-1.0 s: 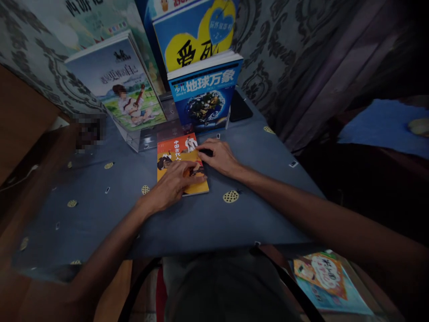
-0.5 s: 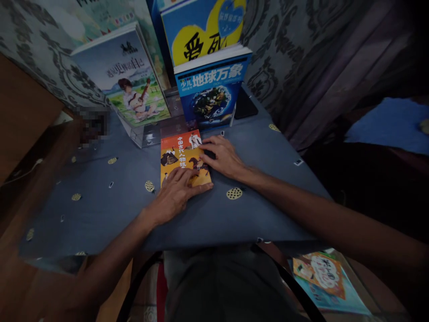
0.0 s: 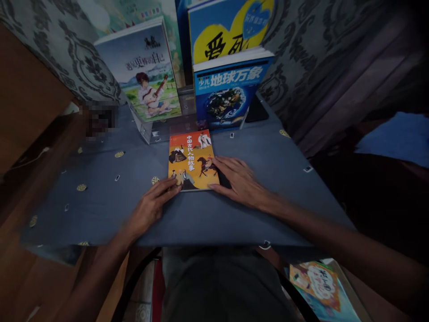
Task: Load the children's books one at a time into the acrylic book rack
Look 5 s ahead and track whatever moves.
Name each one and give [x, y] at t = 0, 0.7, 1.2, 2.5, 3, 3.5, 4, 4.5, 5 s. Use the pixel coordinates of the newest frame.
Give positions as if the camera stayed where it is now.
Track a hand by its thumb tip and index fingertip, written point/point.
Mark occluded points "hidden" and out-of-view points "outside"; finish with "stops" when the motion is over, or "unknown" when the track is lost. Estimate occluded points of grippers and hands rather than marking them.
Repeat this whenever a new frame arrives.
orange illustrated Chinese history book: [192, 160] [193, 162] [196, 164] [174, 177] [162, 182] [151, 143] [154, 113] stops
left hand: [164, 195]/[184, 187] [179, 156]/[177, 145] [169, 148]/[164, 146] [143, 172]/[154, 156] [138, 175]/[144, 168] [133, 143]/[134, 138] [128, 110]/[127, 103] [134, 114]/[135, 114] [134, 114]/[136, 116]
right hand: [208, 185]/[208, 160] [200, 155]/[199, 139] [202, 157]/[202, 138] [202, 180]/[186, 173] [197, 177]/[177, 165] [176, 143]/[162, 130] [173, 110]/[170, 105] [175, 122]/[178, 104] [176, 122]/[176, 103]

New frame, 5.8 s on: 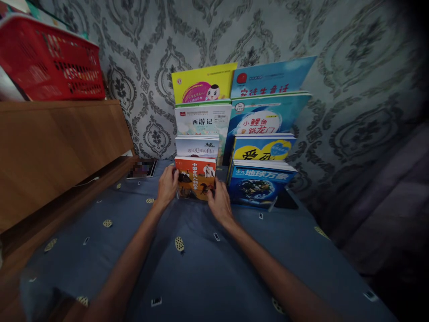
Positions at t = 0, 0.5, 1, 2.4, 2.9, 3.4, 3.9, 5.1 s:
black animal book with lion cover: [143, 168] [143, 168] [143, 168] hidden [149, 191] [150, 201] [171, 236] [262, 253]
left hand: [177, 171]/[179, 172] [171, 170]/[174, 174] [152, 183]/[152, 179] unknown
right hand: [209, 189]/[211, 175] [206, 194]/[216, 176] [200, 209]/[201, 190] [196, 216]/[186, 210] [196, 216]/[186, 211] [195, 216]/[186, 211] [194, 221]/[184, 218] [253, 225]/[242, 218]

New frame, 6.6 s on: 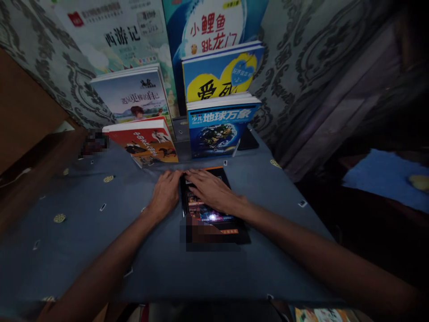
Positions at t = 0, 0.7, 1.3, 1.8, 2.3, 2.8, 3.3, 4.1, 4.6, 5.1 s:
left hand: [174, 182]/[184, 176] [183, 182]/[187, 180] [221, 188]/[227, 178] [227, 215]/[241, 209] [237, 249]/[253, 242] [217, 237]/[232, 229] [196, 212]/[202, 196] [194, 213]/[202, 197] [195, 213]/[202, 198] [194, 211]/[199, 195]
right hand: [190, 187]/[183, 180] [223, 178]/[214, 171] [227, 174]/[216, 164] [223, 180]/[216, 165] [221, 181]/[216, 166] [220, 183]/[215, 168] [219, 184]/[211, 174] [186, 280]/[176, 253] [221, 279]/[204, 255] [232, 239]/[219, 217]

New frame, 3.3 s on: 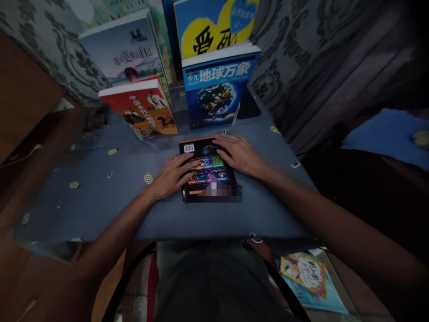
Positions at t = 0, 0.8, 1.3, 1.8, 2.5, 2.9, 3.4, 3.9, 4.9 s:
black animal book with lion cover: [207, 168] [204, 169] [206, 169] [204, 169] [211, 198] [212, 205] [210, 135] [201, 154] [199, 163]
right hand: [217, 150]/[209, 142] [185, 225]/[176, 207] [213, 224]/[199, 207] [225, 194]/[214, 178] [240, 231]/[226, 202] [244, 226]/[224, 213] [242, 129]/[232, 127] [216, 131]/[223, 141] [215, 142]/[215, 141]

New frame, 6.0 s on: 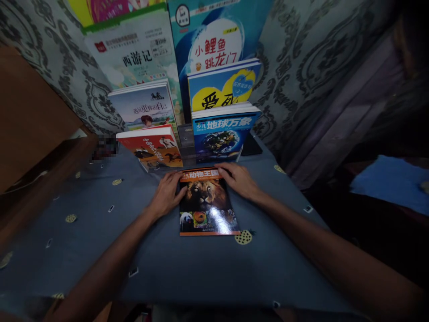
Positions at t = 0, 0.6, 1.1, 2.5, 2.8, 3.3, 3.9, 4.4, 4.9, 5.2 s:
left hand: [185, 187]/[186, 176] [203, 176]/[211, 173] [211, 175]/[221, 170] [213, 190]/[227, 185] [213, 196]/[228, 194] [216, 214]/[234, 212] [211, 233]/[239, 233] [181, 247]/[201, 236] [166, 247]/[187, 236] [167, 246]/[188, 236]
right hand: [218, 169]/[212, 167] [223, 160]/[216, 160] [227, 158]/[218, 158] [225, 160]/[218, 166] [224, 161]/[218, 169] [217, 172]/[216, 170] [216, 177]/[215, 171] [213, 178]/[214, 172] [184, 253]/[181, 222] [193, 290]/[191, 239]

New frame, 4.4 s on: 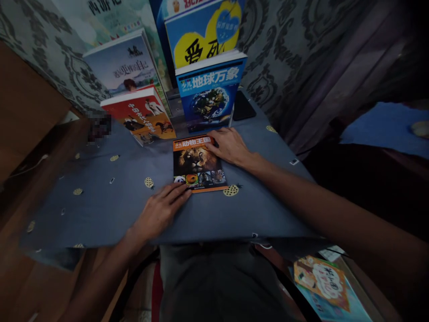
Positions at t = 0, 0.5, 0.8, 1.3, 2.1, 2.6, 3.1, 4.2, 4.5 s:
black animal book with lion cover: [198, 164] [197, 163] [197, 163] [197, 162] [197, 162] [198, 164] [195, 163] [162, 163] [139, 162]
left hand: [176, 202]/[193, 192] [164, 203]/[181, 193] [164, 202]/[181, 192] [173, 200]/[187, 193] [191, 163]/[192, 151] [180, 154]/[178, 143] [179, 149]/[180, 149] [128, 158]/[144, 162] [113, 160]/[127, 154]
right hand: [206, 144]/[206, 139] [178, 205]/[175, 183] [188, 231]/[184, 194] [216, 218]/[215, 191] [214, 185]/[208, 173] [200, 157]/[201, 144] [203, 155]/[200, 142] [198, 169]/[174, 160] [181, 162]/[157, 156]

